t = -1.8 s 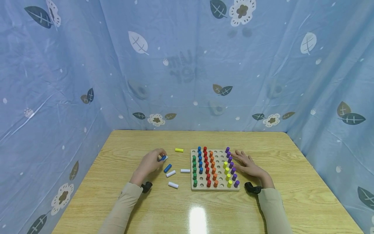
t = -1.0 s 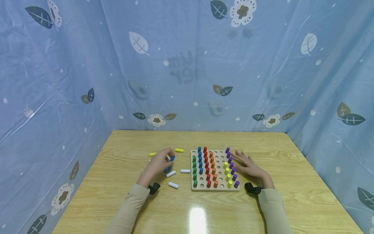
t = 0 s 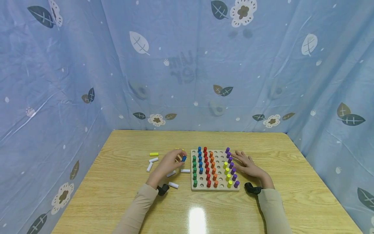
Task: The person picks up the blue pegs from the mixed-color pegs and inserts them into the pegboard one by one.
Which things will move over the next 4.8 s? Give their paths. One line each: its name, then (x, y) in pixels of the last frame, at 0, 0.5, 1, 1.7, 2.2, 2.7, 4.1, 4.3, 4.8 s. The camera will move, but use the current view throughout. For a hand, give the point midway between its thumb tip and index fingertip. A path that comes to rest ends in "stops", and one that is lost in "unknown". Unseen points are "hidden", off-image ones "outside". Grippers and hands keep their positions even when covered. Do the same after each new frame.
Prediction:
blue peg: (183, 159) (189, 159) (193, 161) (199, 166) (200, 171) (201, 173) (202, 176) stops
left hand: (186, 161) (191, 161) (196, 162) (202, 170) (203, 174) (205, 177) (206, 177) (205, 175) (199, 170)

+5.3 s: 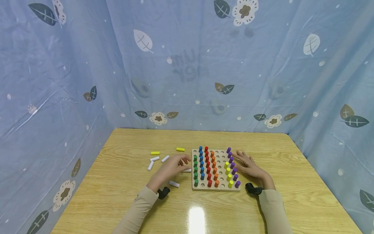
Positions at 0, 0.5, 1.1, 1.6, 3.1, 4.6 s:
blue peg: (168, 167) (168, 167) (168, 167) (168, 167) (173, 163) (186, 163)
left hand: (192, 165) (182, 163) (174, 163) (172, 164) (176, 164) (189, 166)

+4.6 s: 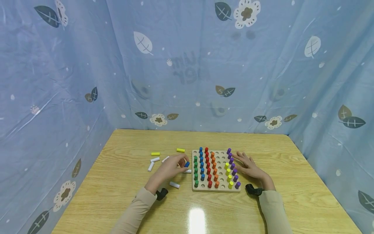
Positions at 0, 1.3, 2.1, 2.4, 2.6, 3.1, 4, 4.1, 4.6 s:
blue peg: (187, 164) (199, 167) (203, 171) (203, 174) (203, 176) (203, 179) (203, 182) stops
left hand: (189, 167) (201, 169) (205, 175) (205, 179) (205, 180) (206, 183) (206, 186) (205, 186) unknown

